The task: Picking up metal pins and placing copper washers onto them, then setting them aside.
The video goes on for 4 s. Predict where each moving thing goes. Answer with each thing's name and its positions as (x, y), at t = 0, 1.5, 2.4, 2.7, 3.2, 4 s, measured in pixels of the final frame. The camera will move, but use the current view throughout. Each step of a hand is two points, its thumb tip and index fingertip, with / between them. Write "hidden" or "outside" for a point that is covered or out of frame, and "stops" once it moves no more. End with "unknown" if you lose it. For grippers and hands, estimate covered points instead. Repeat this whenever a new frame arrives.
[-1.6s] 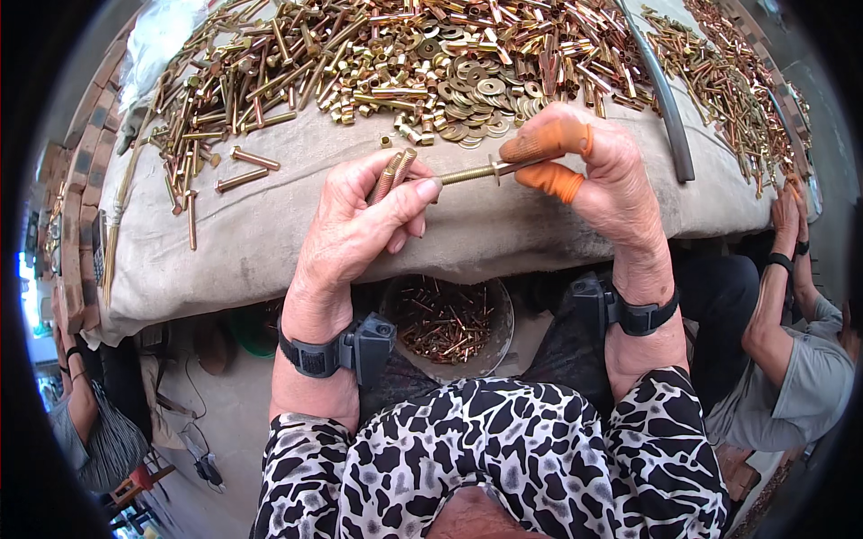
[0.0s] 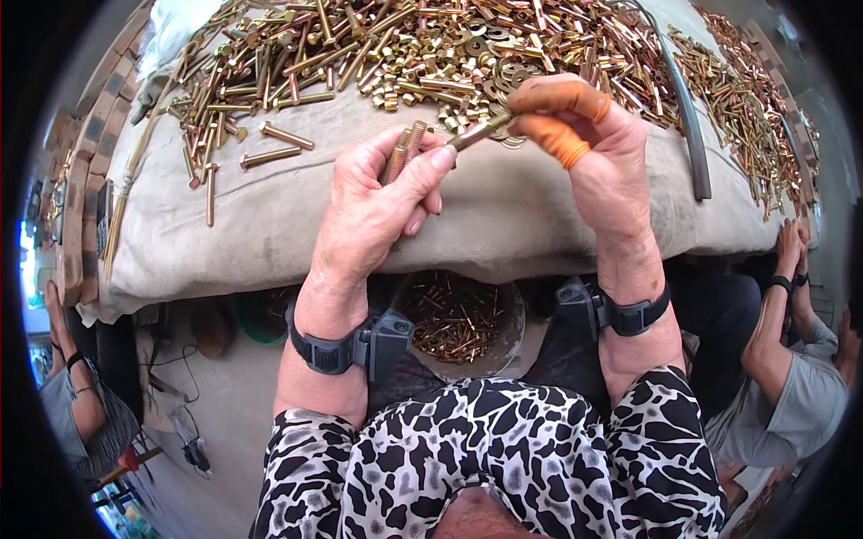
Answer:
brass-colored bolt: (477, 133) (516, 145) (484, 99) (470, 97) (500, 136) (506, 148)
bunch of brass-colored bolts: (403, 151) (448, 153) (412, 134) (404, 126) (432, 149) (441, 160)
copper washer: (452, 151) hidden (465, 121) (450, 122) hidden hidden
copper-colored sleeve: (477, 133) (513, 146) (480, 101) (467, 99) (496, 139) (506, 148)
small brass cone nut: hidden (541, 137) (504, 81) (486, 82) (525, 125) hidden
left hand: (450, 150)/(448, 154) (487, 160)/(478, 161) (445, 116)/(448, 115) (448, 123)/(450, 125) (475, 154)/(468, 154) (480, 165)/(475, 154)
right hand: (529, 116)/(522, 93) (538, 135)/(532, 125) (547, 169)/(490, 73) (533, 144)/(533, 70) (546, 121)/(531, 115) (527, 125)/(527, 131)

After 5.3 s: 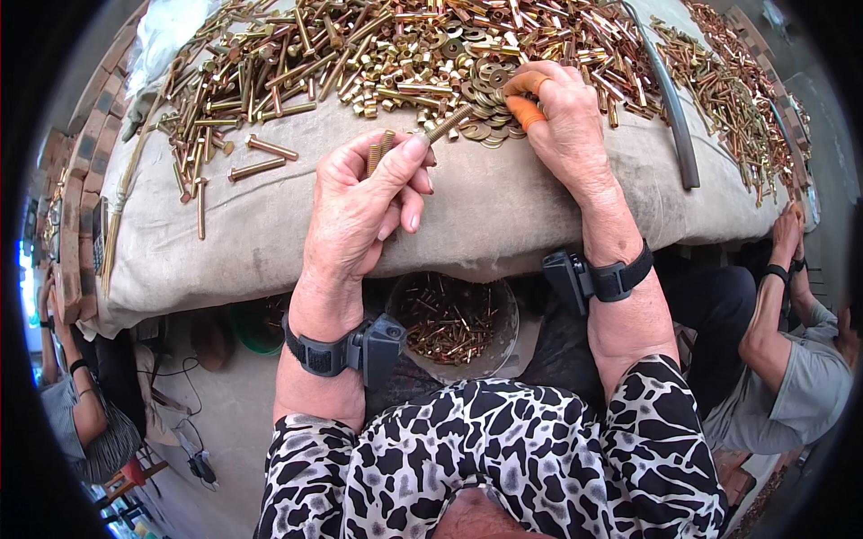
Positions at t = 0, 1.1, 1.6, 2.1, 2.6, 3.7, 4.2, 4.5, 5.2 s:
brass-colored bolt: (446, 125) (475, 139) (463, 130) (460, 130) (483, 147) (485, 160) (446, 125) (446, 129) (469, 152)
bunch of brass-colored bolts: (379, 154) (416, 152) (415, 150) (404, 147) (416, 159) (423, 174) (386, 157) (384, 160) (408, 175)
copper washer: hidden (503, 123) (474, 120) (474, 119) (497, 140) (463, 177) (427, 149) (425, 155) hidden
copper-colored sleeve: hidden hidden hidden (597, 114) (546, 145) (485, 160) (446, 125) (446, 129) (468, 153)
left hand: (414, 139)/(426, 157) (441, 144)/(453, 168) (434, 143)/(452, 168) (430, 140)/(442, 163) (451, 153)/(456, 177) (457, 170)/(467, 162) (415, 148)/(427, 149) (416, 150)/(426, 152) (444, 171)/(447, 168)
right hand: (513, 103)/(511, 86) (513, 150)/(514, 122) (563, 112)/(580, 85) (607, 129)/(606, 105) (558, 149)/(550, 126) (512, 148)/(507, 131) (466, 138)/(470, 123) (476, 125)/(473, 100) (500, 128)/(500, 124)

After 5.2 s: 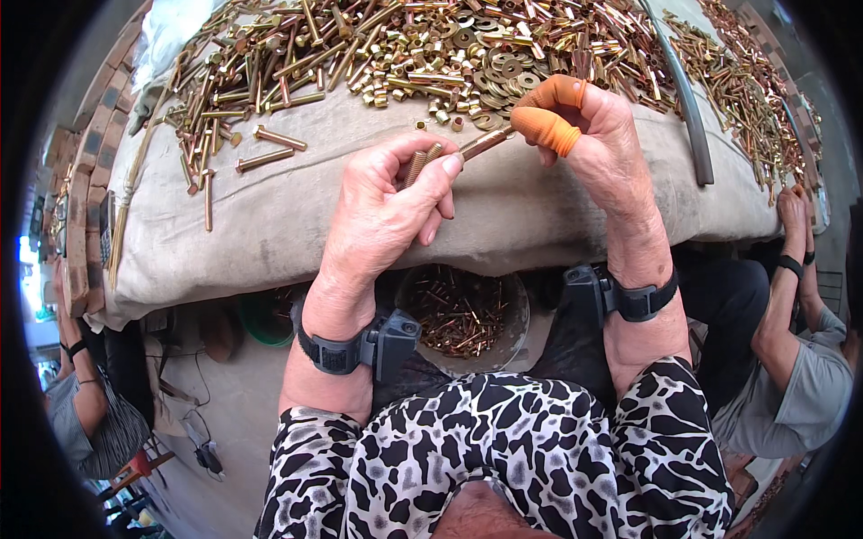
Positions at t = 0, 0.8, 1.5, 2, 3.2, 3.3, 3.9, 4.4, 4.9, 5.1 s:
brass-colored bolt: (485, 141) (486, 132) (468, 111) (446, 95) hidden hidden hidden hidden hidden hidden
brass-colored bolt: hidden hidden hidden hidden (466, 159) (481, 131) (461, 104) (474, 114) (504, 123) (509, 129)
bunch of brass-colored bolts: (422, 164) (421, 159) (402, 144) (392, 135) (432, 172) (418, 161) (386, 148) (398, 151) (429, 151) (435, 153)
copper washer: hidden hidden hidden hidden hidden hidden hidden (504, 91) (531, 104) (538, 111)
copper-colored sleeve: (484, 143) (481, 136) (468, 112) (445, 97) hidden hidden hidden hidden hidden hidden
small brass cone nut: hidden (517, 114) (492, 92) (465, 72) hidden hidden hidden hidden hidden hidden
left hand: (460, 161)/(462, 158) (454, 157)/(459, 153) (435, 135)/(445, 125) (419, 124)/(430, 121) (484, 175)/(485, 147) (467, 156)/(474, 146) (434, 130)/(446, 136) (445, 138)/(453, 152) (475, 145)/(480, 163) (482, 147)/(486, 165)
right hand: (517, 118)/(516, 114) (524, 105)/(514, 103) (552, 126)/(454, 66) (494, 138)/(488, 69) (495, 136)/(492, 141) (511, 112)/(507, 114) (526, 81)/(529, 67) (512, 107)/(517, 96) (537, 119)/(551, 110) (538, 122)/(558, 113)

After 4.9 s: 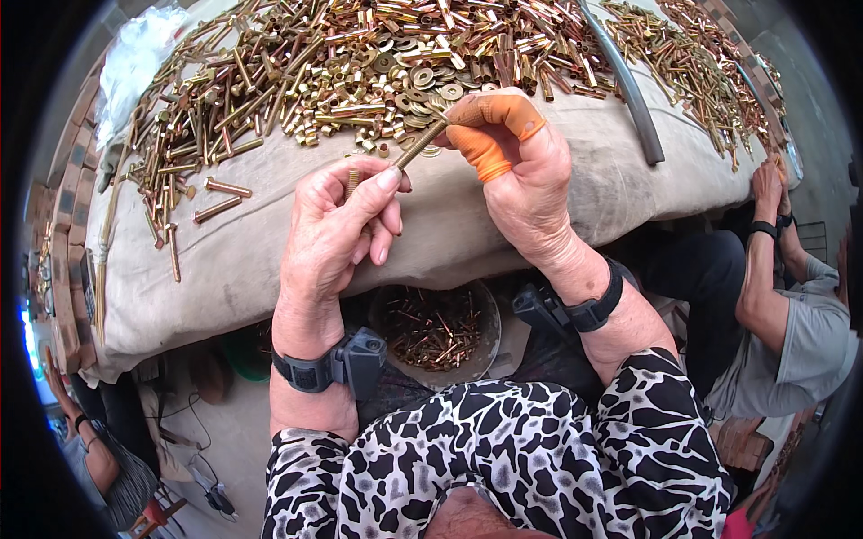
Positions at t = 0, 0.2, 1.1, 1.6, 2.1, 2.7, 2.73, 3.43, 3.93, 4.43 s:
brass-colored bolt: (419, 144) (425, 148) (392, 144) (411, 191) (395, 165) (358, 155) (359, 155) (385, 165) (387, 158) (392, 158)
bunch of brass-colored bolts: (352, 185) (357, 186) (324, 186) (355, 207) hidden hidden hidden (330, 200) (334, 197) (338, 194)
copper washer: (444, 120) (451, 126) (388, 150) (397, 196) (375, 184) (342, 180) (343, 180) hidden hidden hidden
copper-colored sleeve: hidden hidden hidden (417, 189) (395, 165) (358, 155) (359, 155) (385, 166) (388, 163) (391, 161)
left hand: (393, 171)/(403, 187) (399, 172)/(409, 188) (360, 171)/(373, 183) (390, 200)/(392, 205) (370, 186)/(380, 187) (334, 180)/(342, 173) (336, 181)/(342, 173) (363, 183)/(366, 181) unknown
right hand: (452, 133)/(463, 122) (454, 136)/(470, 123) (513, 105)/(516, 88) (436, 193)/(426, 171) (412, 175)/(401, 146) (401, 164)/(387, 159) (401, 164)/(387, 159) (416, 143)/(412, 121) (421, 133)/(414, 119) (419, 131)/(416, 114)

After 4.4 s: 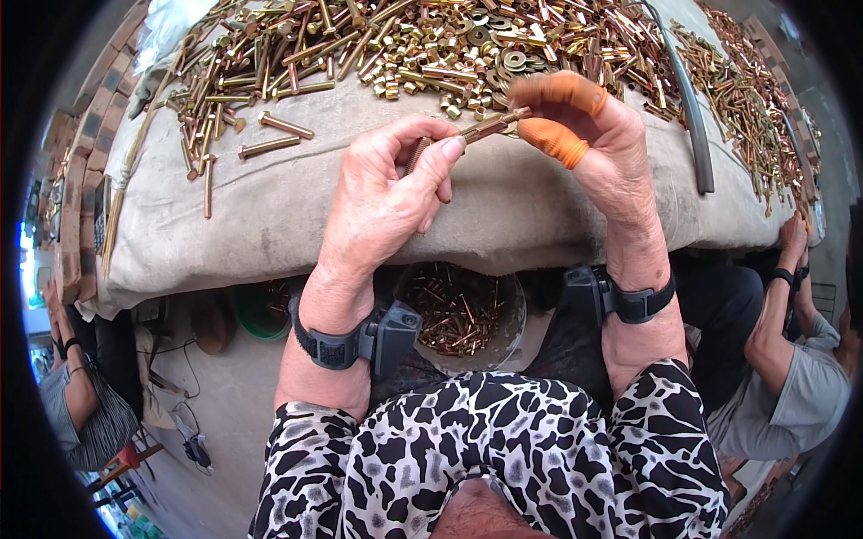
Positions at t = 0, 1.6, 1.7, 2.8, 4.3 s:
brass-colored bolt: (488, 128) (497, 147) (498, 145) hidden hidden
brass-colored bolt: hidden hidden hidden (467, 97) (489, 120)
bunch of brass-colored bolts: (419, 152) (433, 169) (432, 169) hidden hidden
copper-colored sleeve: (483, 131) (497, 147) (498, 145) hidden hidden
left hand: (457, 144)/(460, 145) (475, 158)/(474, 153) (475, 157)/(473, 151) (436, 124)/(451, 140) (457, 136)/(465, 156)
right hand: (526, 108)/(521, 91) (524, 128)/(521, 125) (524, 127)/(521, 127) (505, 105)/(509, 102) (656, 117)/(656, 101)

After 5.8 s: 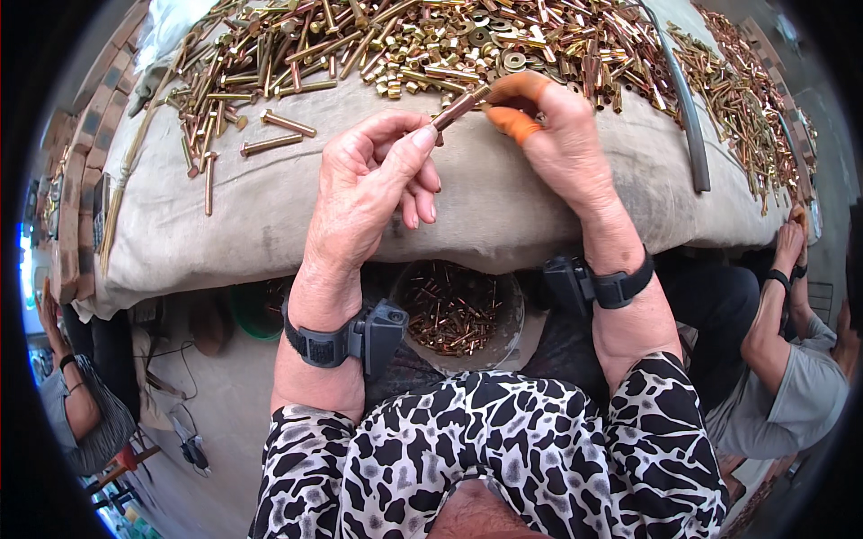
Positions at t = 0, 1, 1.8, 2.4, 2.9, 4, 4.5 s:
brass-colored bolt: (458, 108) (485, 130) (493, 132) (491, 128) (491, 140) (489, 138) (504, 140)
copper washer: (437, 132) (457, 147) hidden hidden hidden hidden hidden
copper-colored sleeve: (456, 110) (481, 132) (490, 133) (487, 130) (491, 140) (489, 138) (501, 141)
small brass cone nut: hidden (517, 118) (520, 122) (522, 117) (521, 132) hidden (528, 132)
left hand: (428, 132)/(440, 134) (456, 147)/(458, 149) (461, 148)/(463, 143) (462, 150)/(462, 145) (460, 158)/(461, 152) (462, 156)/(464, 156) (471, 160)/(475, 157)
right hand: (497, 117)/(493, 98) (528, 122)/(523, 99) (527, 118)/(526, 101) (529, 121)/(525, 105) (528, 123)/(527, 120) (519, 127)/(515, 119) (525, 114)/(499, 98)

